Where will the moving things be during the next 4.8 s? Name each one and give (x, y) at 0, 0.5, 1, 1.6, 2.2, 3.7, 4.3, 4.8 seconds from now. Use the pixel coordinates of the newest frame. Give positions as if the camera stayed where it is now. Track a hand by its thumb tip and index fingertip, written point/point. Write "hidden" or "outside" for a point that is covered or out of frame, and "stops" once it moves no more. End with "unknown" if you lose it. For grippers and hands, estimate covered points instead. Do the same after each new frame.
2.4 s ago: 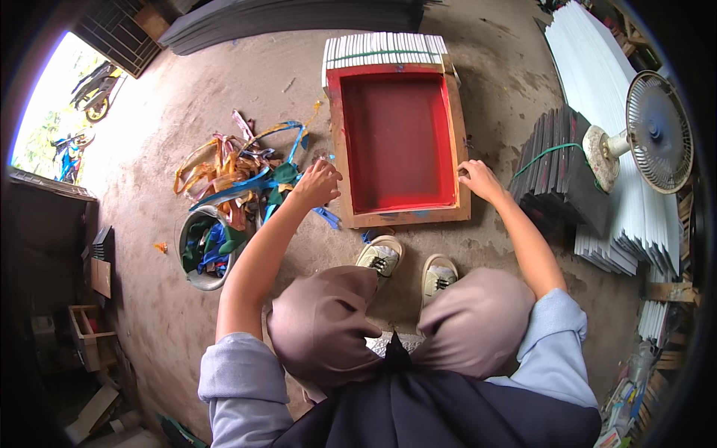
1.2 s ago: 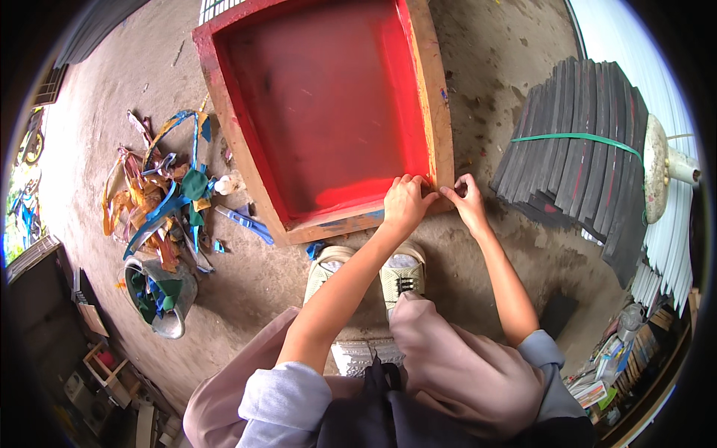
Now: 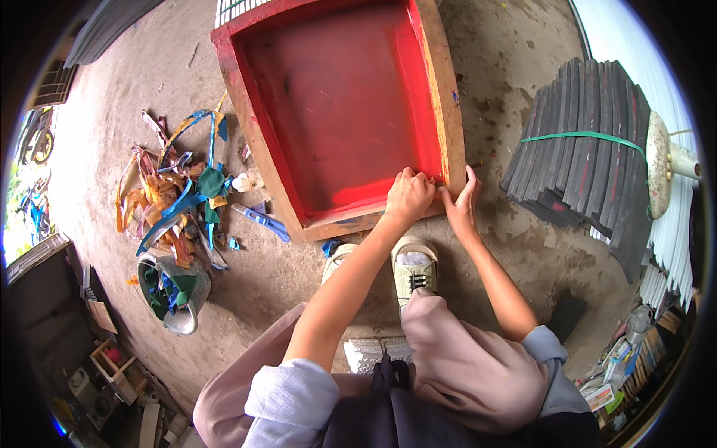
red-stained tape strip: (367, 199) (370, 200) (369, 200) (366, 203) (361, 205) (349, 213) (355, 208) (358, 224)
left hand: (426, 188)/(420, 183) (436, 185)/(423, 192) (421, 180)/(414, 192) (422, 182)/(415, 194) (429, 200)/(417, 198) (388, 184)/(387, 159) (398, 182)/(391, 157) (288, 179)/(287, 148)
right hand: (444, 188)/(469, 166) (440, 189)/(471, 172) (442, 189)/(466, 171) (438, 184)/(446, 161) (425, 186)/(425, 181) (433, 196)/(438, 196) (432, 178)/(431, 184) (428, 112)/(437, 123)

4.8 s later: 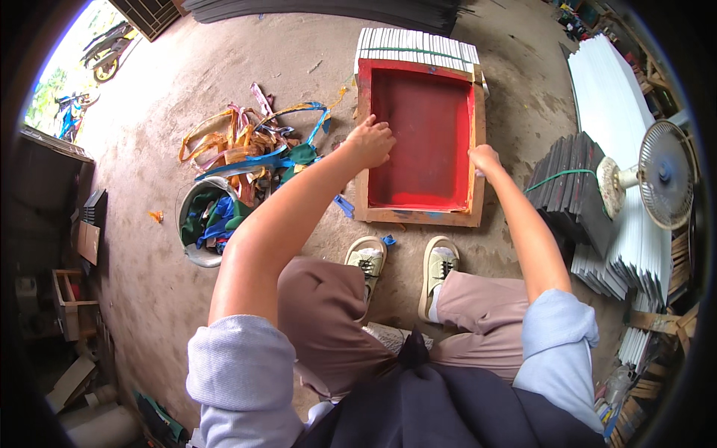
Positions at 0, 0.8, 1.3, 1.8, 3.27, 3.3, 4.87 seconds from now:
red-stained tape strip: (417, 204) (414, 209) (420, 215) (416, 214) stops
left hand: (385, 159)/(389, 143) (393, 200)/(395, 176) (403, 192)/(402, 176) (400, 192)/(400, 179) stops
right hand: (469, 151)/(471, 162) (447, 213)/(458, 208) (455, 214)/(461, 225) (457, 212)/(461, 219) (458, 216)/(455, 226) (458, 216)/(455, 226) (458, 210)/(462, 215)

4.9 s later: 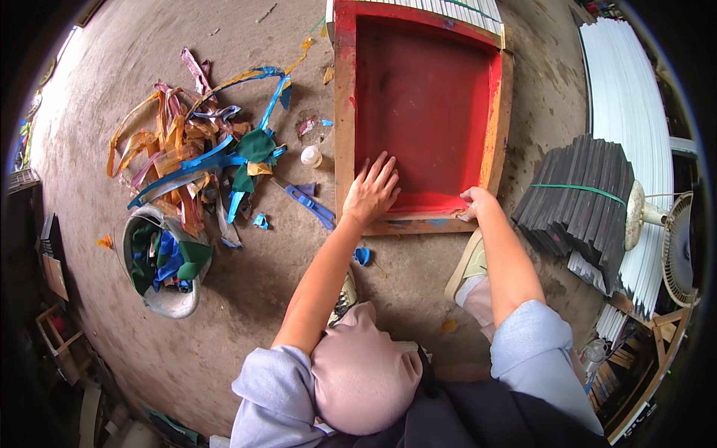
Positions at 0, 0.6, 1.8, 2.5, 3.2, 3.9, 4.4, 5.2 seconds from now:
red-stained tape strip: (412, 206) (419, 207) (428, 208) (424, 208) (422, 211) (421, 209) (421, 210) (418, 204)
right hand: (465, 195)/(468, 198) (461, 199)/(467, 203) (471, 201)/(475, 208) (471, 202)/(466, 213) (470, 206)/(464, 217) (470, 208)/(462, 222) (471, 209)/(462, 223) (466, 207)/(472, 204)

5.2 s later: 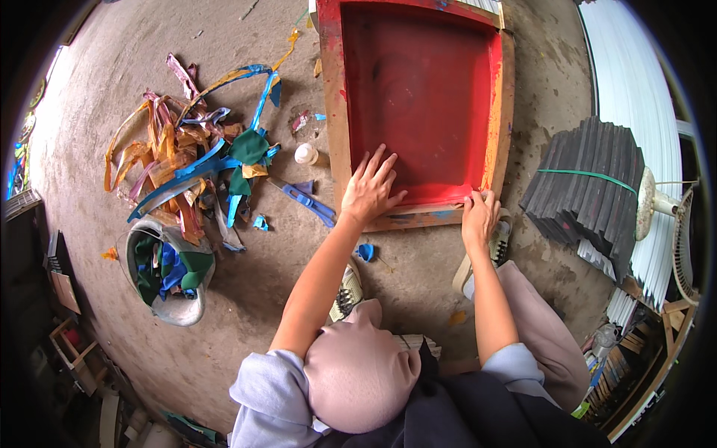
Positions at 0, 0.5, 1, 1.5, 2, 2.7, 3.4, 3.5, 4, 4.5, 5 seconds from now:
left hand: (405, 190)/(389, 176) (407, 190)/(390, 178) (409, 190)/(392, 178) (410, 192)/(391, 178) (405, 190)/(389, 179) (396, 177)/(392, 173) (395, 177)/(395, 171) (394, 177)/(394, 172) (395, 179)/(393, 174) (391, 178)/(391, 175) (372, 184)/(377, 171)
right hand: (467, 198)/(473, 194) (467, 177)/(466, 179) (460, 180)/(464, 183) (463, 192)/(466, 188) (461, 202)/(461, 194) (460, 177)/(467, 166) (434, 194)/(445, 199) (432, 198)/(443, 207) (435, 217)/(435, 215) (450, 211)/(448, 206) (434, 204)/(433, 201)

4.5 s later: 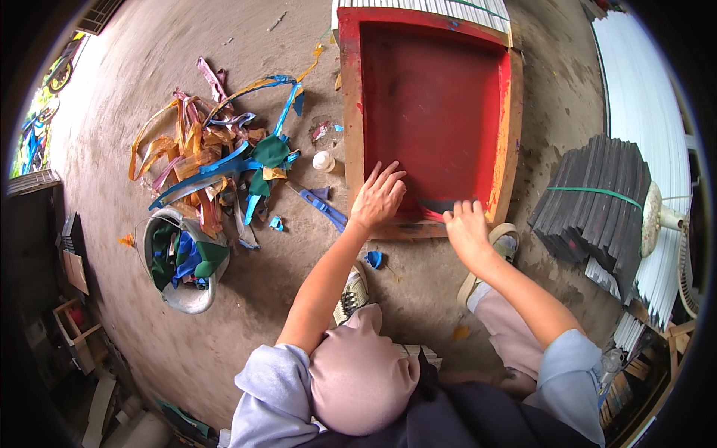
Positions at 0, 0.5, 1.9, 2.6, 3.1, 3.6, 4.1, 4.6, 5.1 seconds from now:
red-stained tape strip: (430, 214) (429, 209) (429, 237) (412, 210) (433, 223) (526, 181) (409, 127) (295, 167) (225, 186)
left hand: (402, 190)/(401, 187) (383, 194)/(388, 182) (381, 192)/(384, 179) (349, 197)/(341, 176) (354, 193)/(353, 193) (356, 190)/(354, 192) (336, 192)/(331, 175) (286, 198)/(274, 189) (218, 195)/(181, 174)
right hand: (456, 224)/(455, 219) (442, 218)/(442, 215) (425, 240)/(428, 241) (408, 224)/(405, 222) (427, 236)/(436, 228) (546, 200)/(547, 193) (419, 157)/(424, 167) (318, 239)/(310, 218) (371, 125)/(363, 123)

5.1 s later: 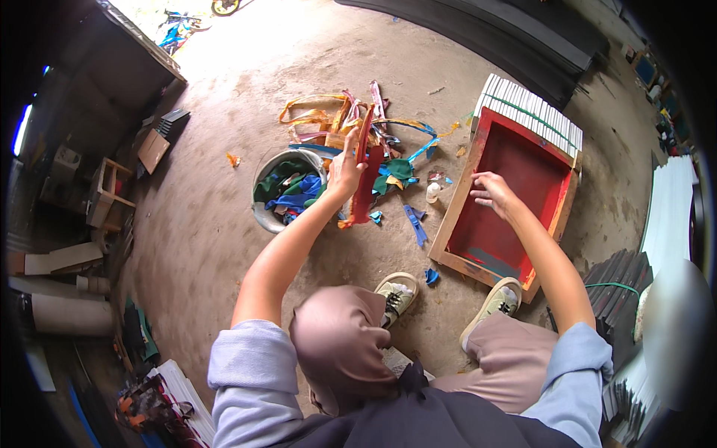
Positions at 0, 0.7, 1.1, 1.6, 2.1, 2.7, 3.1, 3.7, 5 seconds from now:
red-stained tape strip: (363, 168) (379, 168) stops
red-stained tape strip: (468, 188) (468, 188) (468, 188) (468, 188) (468, 188) (476, 178) (479, 177) (477, 198) (485, 181)
left hand: (365, 166)/(353, 137) (415, 190)/(406, 163) (439, 241)/(437, 222) (452, 219)/(446, 205) (455, 208)/(448, 196) (459, 202)/(453, 182) stops
right hand: (475, 178)/(470, 177) (472, 244)/(471, 243) (446, 261)/(457, 254) (451, 259)/(450, 250) (453, 252)/(452, 253) (446, 253)/(446, 254) (457, 252)/(459, 254) (501, 237)/(504, 240) (487, 209)/(492, 215)

